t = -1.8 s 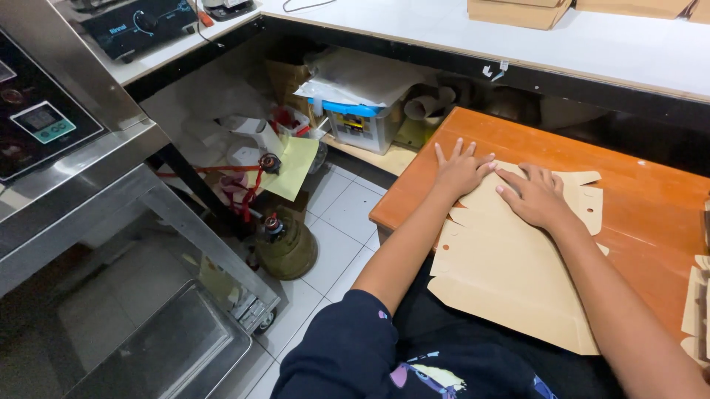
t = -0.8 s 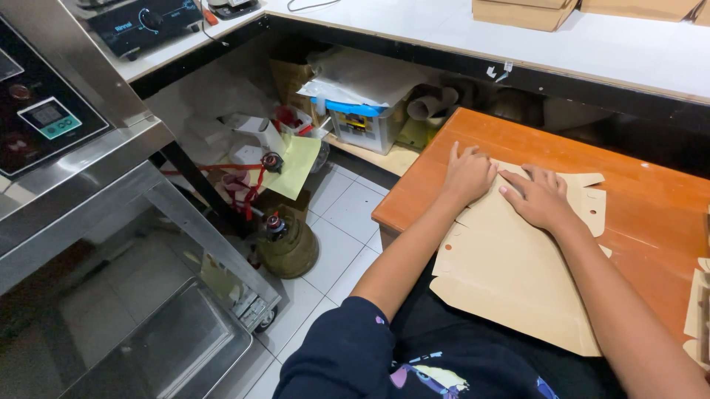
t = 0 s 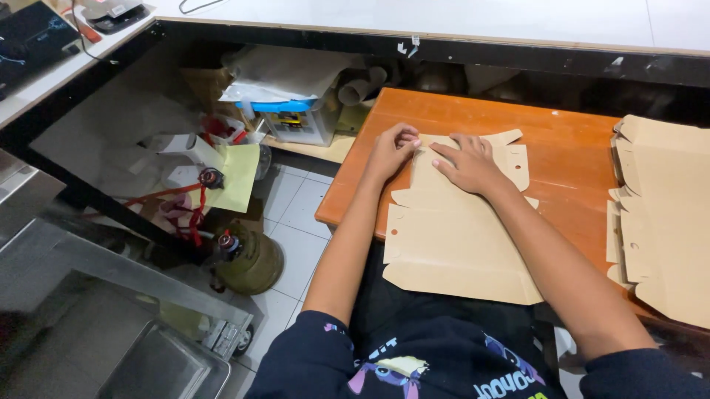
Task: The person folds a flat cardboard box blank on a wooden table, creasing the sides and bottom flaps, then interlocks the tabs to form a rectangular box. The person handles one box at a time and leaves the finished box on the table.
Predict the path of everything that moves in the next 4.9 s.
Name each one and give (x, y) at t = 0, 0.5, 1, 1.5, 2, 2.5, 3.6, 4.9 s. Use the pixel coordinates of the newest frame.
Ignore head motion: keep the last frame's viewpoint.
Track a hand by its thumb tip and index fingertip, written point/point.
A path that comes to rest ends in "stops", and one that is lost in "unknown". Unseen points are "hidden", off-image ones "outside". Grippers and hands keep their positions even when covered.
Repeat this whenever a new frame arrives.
left hand: (419, 144)/(418, 131) (424, 159)/(424, 145) (419, 152)/(421, 139) (415, 182)/(418, 168) (416, 193)/(421, 185) (421, 157)/(422, 142) (387, 185)/(395, 170) (440, 185)/(430, 155)

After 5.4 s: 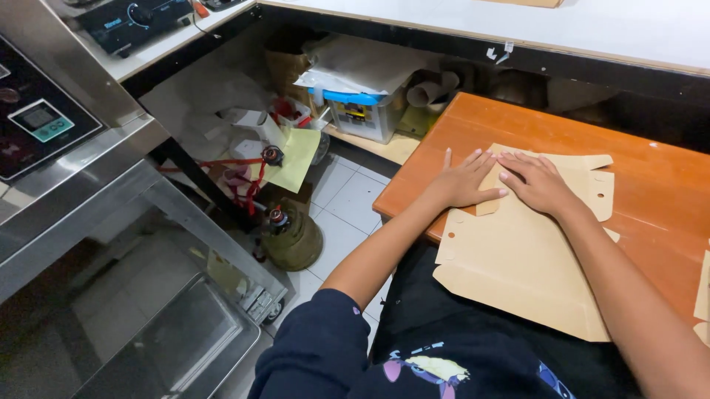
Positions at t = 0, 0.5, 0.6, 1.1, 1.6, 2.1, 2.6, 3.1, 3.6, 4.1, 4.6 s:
left hand: (507, 193)/(496, 159) (500, 210)/(496, 179) (497, 212)/(496, 184) (503, 203)/(496, 159) (498, 212)/(490, 181) (491, 230)/(489, 208) (486, 219)/(490, 200) (490, 190)/(494, 172) (483, 205)/(490, 187) (479, 236)/(487, 217) (455, 228)/(473, 218)
right hand: (497, 173)/(497, 160) (494, 178)/(498, 161) (496, 175)/(498, 162) (499, 176)/(497, 163) (492, 183)/(498, 164) (492, 182)/(494, 163) (492, 183)/(494, 163) (495, 182)/(493, 164) (493, 182)/(493, 163) (492, 182)/(492, 162) (482, 195)/(492, 164)

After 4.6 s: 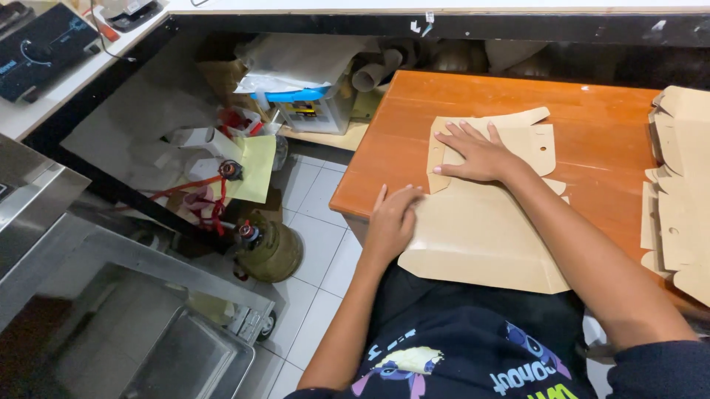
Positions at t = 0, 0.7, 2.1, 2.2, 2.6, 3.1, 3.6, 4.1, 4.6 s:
left hand: (410, 210)/(426, 196) (393, 206)/(403, 185) (448, 228)/(449, 198) (448, 229)/(449, 199) (454, 218)/(461, 189) (453, 202)/(457, 178) (447, 212)/(447, 187) (452, 194)/(448, 171) (453, 208)/(446, 181)
right hand: (431, 171)/(436, 138) (432, 168)/(437, 138) (440, 156)/(445, 131) (442, 157)/(444, 133) (446, 150)/(444, 136) (440, 163)/(445, 140) (442, 158)/(443, 140) (445, 153)/(443, 143) (438, 151)/(443, 140)

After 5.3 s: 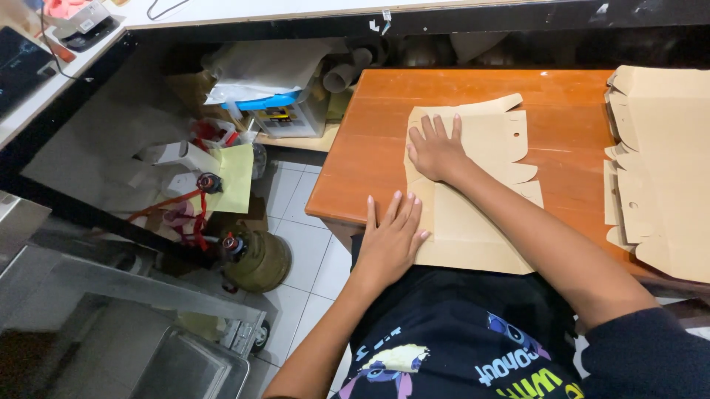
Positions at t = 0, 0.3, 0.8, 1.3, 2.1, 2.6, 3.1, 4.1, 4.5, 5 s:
flat brown cardboard box blank: (470, 182) (467, 172) (468, 171) (468, 164) (467, 160) (468, 158) (468, 159) (471, 164) stops
left hand: (428, 231)/(420, 202) (424, 202)/(415, 177) (412, 246)/(414, 219) (362, 225)/(361, 197) (402, 231)/(351, 197) (413, 241)/(411, 212) (409, 243)/(407, 211) (420, 243)/(399, 206) (416, 223)/(401, 187) (409, 90)/(405, 86)
right hand: (408, 145)/(414, 133) (411, 130)/(416, 122) (413, 130)/(417, 125) (415, 122)/(418, 115) (409, 200)/(399, 180) (410, 196)/(398, 178) (408, 196)/(397, 178) (412, 203)/(397, 185) (419, 189)/(407, 179) (509, 107)/(525, 80)

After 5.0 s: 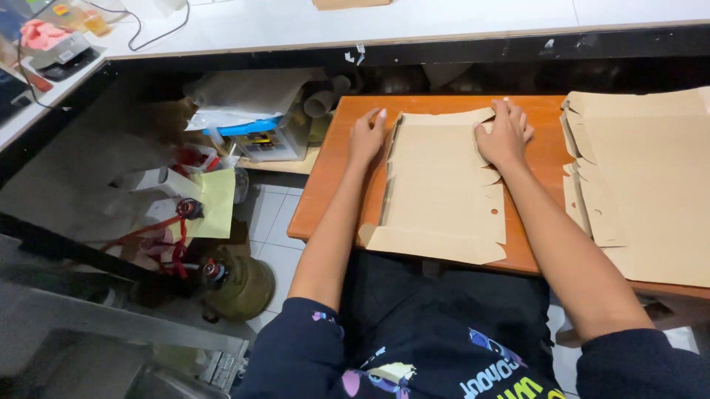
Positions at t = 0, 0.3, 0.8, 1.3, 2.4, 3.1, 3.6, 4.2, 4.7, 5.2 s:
flat brown cardboard box blank: (442, 182) (443, 183) (443, 200) (446, 206) (437, 216) stops
left hand: (385, 113)/(382, 109) (421, 137)/(412, 118) (401, 136)/(394, 135) (414, 153)/(431, 136) (436, 157)/(437, 143) (431, 151)/(437, 144) stops
right hand: (478, 128)/(491, 103) (469, 136)/(487, 105) (456, 146)/(453, 117) (457, 144)/(450, 130) (442, 149)/(437, 134) (442, 148)/(441, 137) (439, 147)/(439, 131) (441, 145)/(440, 135) (442, 148)/(442, 140) (446, 145)/(446, 144)

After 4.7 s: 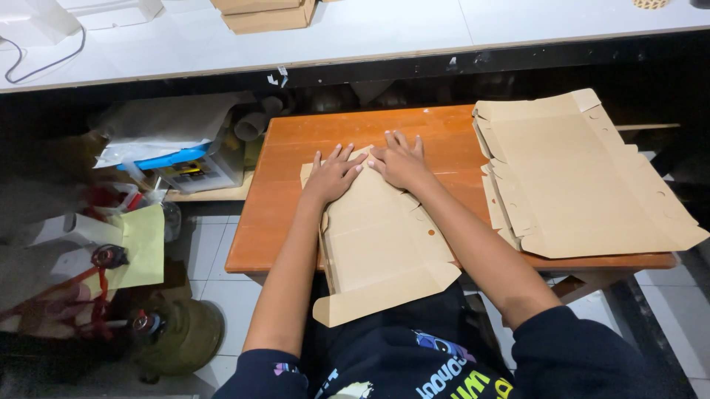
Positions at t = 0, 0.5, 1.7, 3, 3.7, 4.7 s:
right hand: (371, 161)/(370, 154) (374, 158)/(374, 156) (402, 152)/(394, 143) (380, 167)/(378, 155) (377, 150)/(380, 129) (380, 194)/(380, 149)

